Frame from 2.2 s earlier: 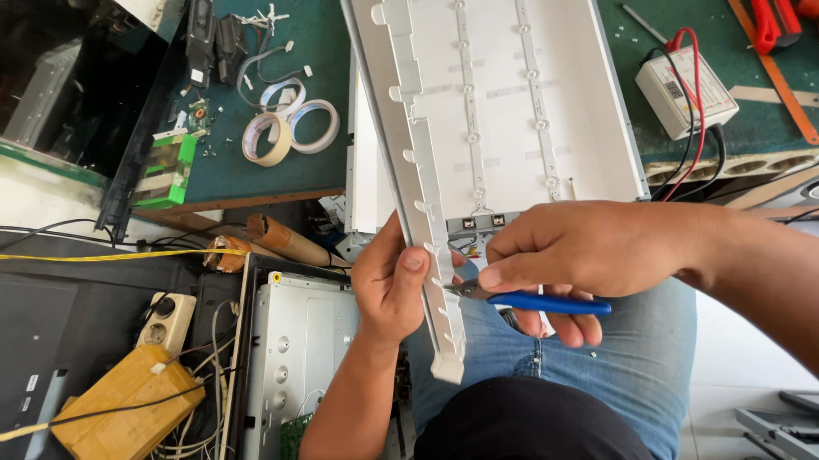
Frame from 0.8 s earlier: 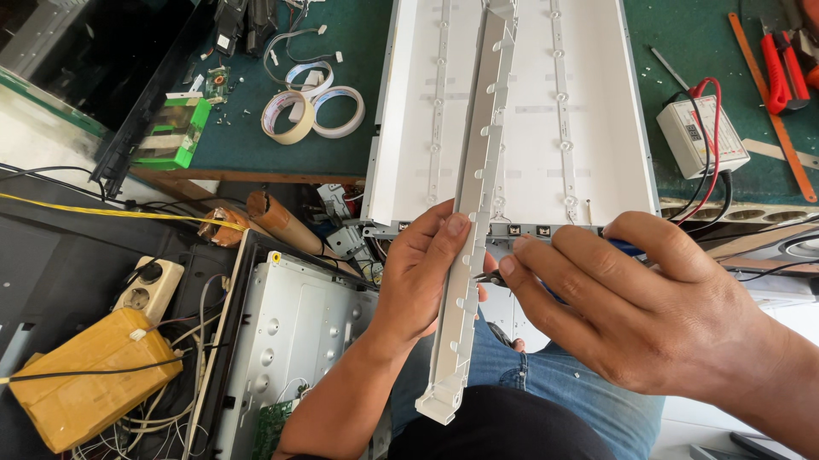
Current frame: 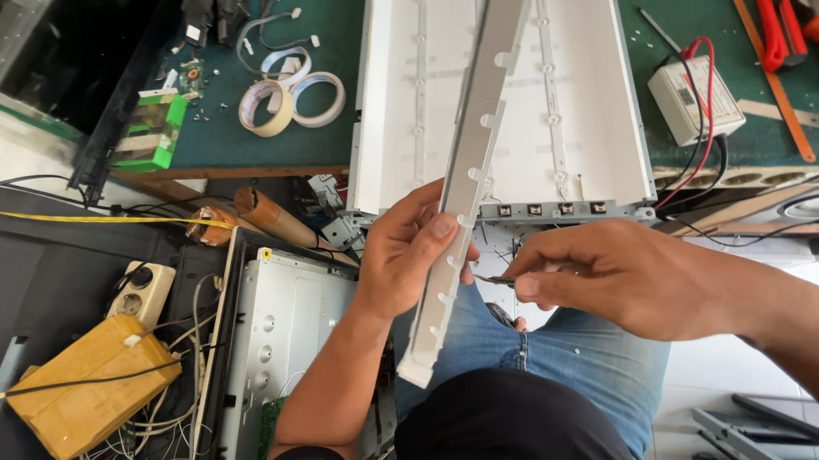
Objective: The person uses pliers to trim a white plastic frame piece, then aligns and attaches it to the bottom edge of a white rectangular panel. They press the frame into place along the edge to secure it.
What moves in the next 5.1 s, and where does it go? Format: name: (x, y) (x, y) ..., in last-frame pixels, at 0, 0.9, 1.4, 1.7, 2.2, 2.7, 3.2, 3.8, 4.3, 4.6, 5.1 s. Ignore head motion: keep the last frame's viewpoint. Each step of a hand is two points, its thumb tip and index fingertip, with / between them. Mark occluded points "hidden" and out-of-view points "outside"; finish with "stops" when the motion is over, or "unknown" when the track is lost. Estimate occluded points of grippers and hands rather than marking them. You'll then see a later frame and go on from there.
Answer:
long white plastic frame piece: (470, 164) (499, 179) (502, 165) (461, 161) (397, 155) (402, 151) (394, 148) (414, 160) (489, 216) (464, 197) (284, 297)
blue-handled cutting pliers: (514, 281) (512, 282) (506, 273) (530, 273) (533, 279) (529, 271) (523, 275) (505, 266) (492, 274) (494, 250) (533, 270)
left hand: (448, 222)/(463, 183) (474, 235)/(485, 196) (479, 244)/(481, 188) (454, 232)/(458, 186) (443, 246)/(434, 212) (419, 226)/(422, 191) (424, 235)/(423, 201) (413, 203)/(426, 188) (474, 197)/(515, 225) (454, 189)/(472, 202) (401, 250)/(383, 213)
right hand: (513, 281)/(516, 317) (508, 281)/(514, 306) (502, 280)/(561, 294) (511, 292)/(520, 260) (511, 291)/(522, 246) (512, 280)/(520, 236) (502, 285)/(508, 248) (487, 273)/(507, 237) (510, 283)/(508, 257) (515, 266)/(512, 244) (495, 257)/(528, 287)

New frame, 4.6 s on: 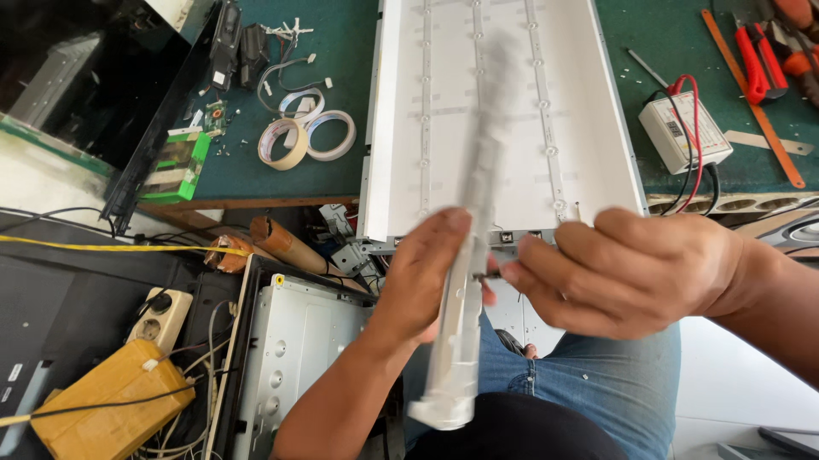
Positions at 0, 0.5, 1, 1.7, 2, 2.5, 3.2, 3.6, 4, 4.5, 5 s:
long white plastic frame piece: (473, 224) (311, 314) (292, 213) (395, 200) (413, 202) (445, 214) (451, 212) (471, 223) (487, 237) (293, 237) (375, 330)
blue-handled cutting pliers: (502, 272) (540, 292) (558, 317) (575, 343) (584, 337) (527, 288) (518, 283) (521, 283) (500, 279) (548, 228) (528, 267)
left hand: (464, 217)/(481, 228) (416, 272)/(400, 239) (354, 247)/(346, 217) (385, 228)/(413, 191) (398, 227)/(431, 194) (434, 234)/(458, 227) (448, 236)/(458, 220) (463, 240)/(483, 228) (475, 228)/(477, 270) (414, 261)/(378, 224) (465, 280)/(422, 265)
right hand: (522, 286)/(519, 266) (503, 279)/(536, 308) (562, 360)/(524, 349) (577, 378)/(533, 341) (566, 350)/(563, 306) (508, 302)/(509, 259) (507, 297)/(505, 258) (512, 278)/(527, 270) (509, 260)/(511, 254) (518, 244)/(529, 196) (514, 278)/(518, 227)

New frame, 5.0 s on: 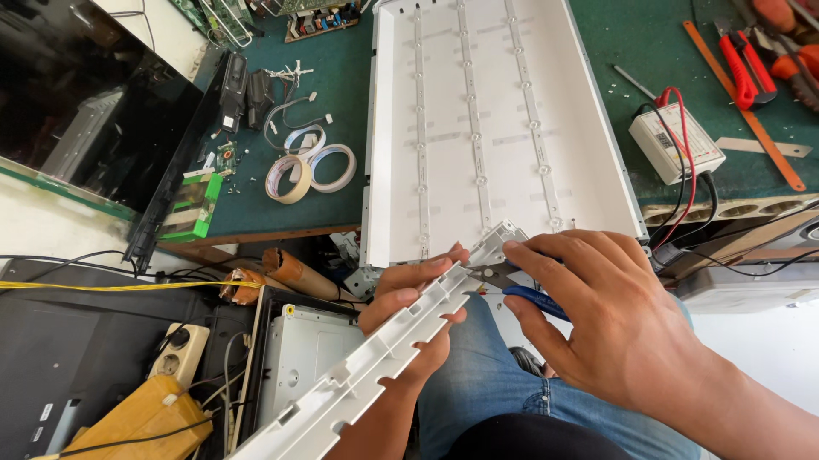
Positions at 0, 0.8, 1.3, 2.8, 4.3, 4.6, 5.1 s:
long white plastic frame piece: (374, 362) (397, 405) (408, 417) (445, 254) (447, 234) (450, 231) (463, 230)
blue-handled cutting pliers: (522, 289) (523, 359) (540, 372) (536, 331) (527, 324) (532, 327) (530, 319)
left hand: (461, 305)/(416, 295) (470, 376)/(428, 353) (501, 384)/(468, 360) (441, 275)/(458, 250) (444, 279)/(465, 261) (449, 281)/(469, 268) (454, 276)/(471, 254)
right hand: (509, 300)/(508, 250) (516, 380)/(523, 332) (536, 387)/(535, 353) (517, 339)/(515, 302) (507, 336)/(505, 295) (514, 338)/(511, 304) (513, 338)/(511, 316)

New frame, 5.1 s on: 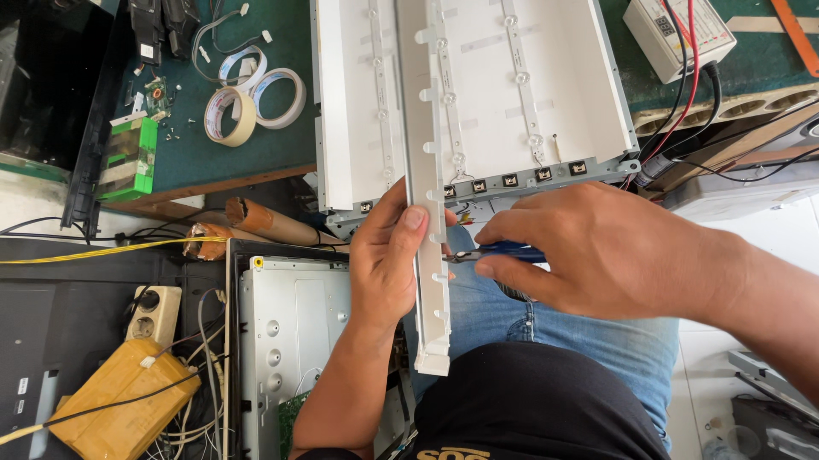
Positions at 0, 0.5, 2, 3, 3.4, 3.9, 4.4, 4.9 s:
long white plastic frame piece: (426, 156) (431, 154) (426, 152) (431, 167) (449, 126) (441, 129) (348, 112) (403, 119)
blue-handled cutting pliers: (505, 252) (496, 245) (526, 243) (529, 245) (547, 258) (543, 259) (566, 290) (576, 241)
left hand: (417, 211)/(439, 185) (416, 194)/(439, 175) (404, 183)/(449, 147) (408, 197)/(454, 135) (428, 217)/(477, 202) (430, 207)/(463, 178) (384, 189)/(395, 132) (408, 193)/(437, 140)
right hand: (487, 274)/(486, 250) (477, 259)/(524, 252) (509, 267)/(489, 204) (512, 263)/(489, 235) (516, 228)/(534, 282) (524, 245)/(559, 283) (581, 321)/(535, 288) (545, 270)/(525, 203)

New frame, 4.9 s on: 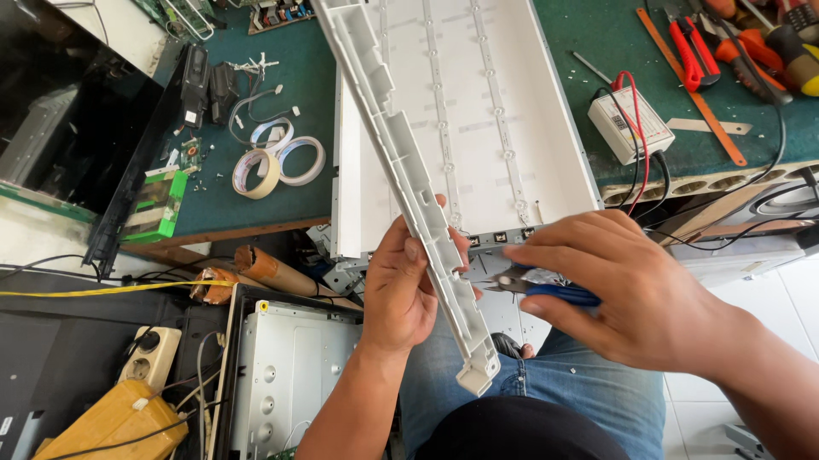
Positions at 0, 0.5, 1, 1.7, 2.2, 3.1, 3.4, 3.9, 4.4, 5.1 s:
long white plastic frame piece: (412, 185) (439, 203) (453, 217) (351, 185) (277, 278) (285, 241) (299, 222) (287, 228) (296, 224) (289, 237)
blue-handled cutting pliers: (550, 285) (526, 288) (513, 284) (544, 268) (513, 297) (500, 291) (505, 286) (504, 286) (498, 283) (539, 308)
left hand: (414, 244)/(438, 203) (426, 249)/(460, 210) (432, 241)/(469, 213) (408, 256)/(405, 212) (406, 283)/(391, 247) (403, 281)/(386, 244) (407, 271)/(389, 234) (400, 274)/(386, 233) (402, 269)/(387, 235) (388, 274)/(366, 232)
right hand: (526, 309)/(509, 254) (508, 315)/(486, 266) (505, 302)/(478, 252) (523, 288)/(525, 237) (492, 309)/(498, 261) (480, 303)/(481, 259) (480, 300)/(490, 265) (480, 299)/(485, 258) (474, 290)/(483, 257) (532, 328)/(503, 291)

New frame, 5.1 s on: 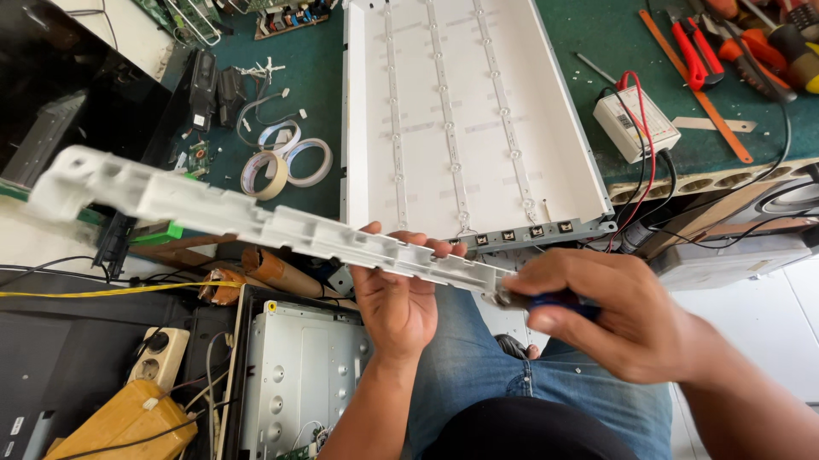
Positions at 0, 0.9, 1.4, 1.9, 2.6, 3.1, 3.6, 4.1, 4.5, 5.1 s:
long white plastic frame piece: (301, 235) (315, 254) (507, 169) (486, 379) (793, 384) (786, 411) (606, 380) (615, 379) (670, 386) (710, 288)
blue-handled cutting pliers: (550, 302) (605, 273) (757, 61) (686, 107) stops
left hand: (398, 271)/(376, 230) (400, 281)/(385, 233) (439, 275)/(445, 247) (482, 390)/(479, 371) (488, 340)/(476, 314) (540, 382)/(515, 377) (447, 320)/(437, 317) (439, 350)/(441, 349) (465, 285)/(456, 261) (501, 266)/(488, 248)
right hand: (542, 322)/(512, 287) (590, 280)/(587, 232) (742, 72)/(763, 45) unknown

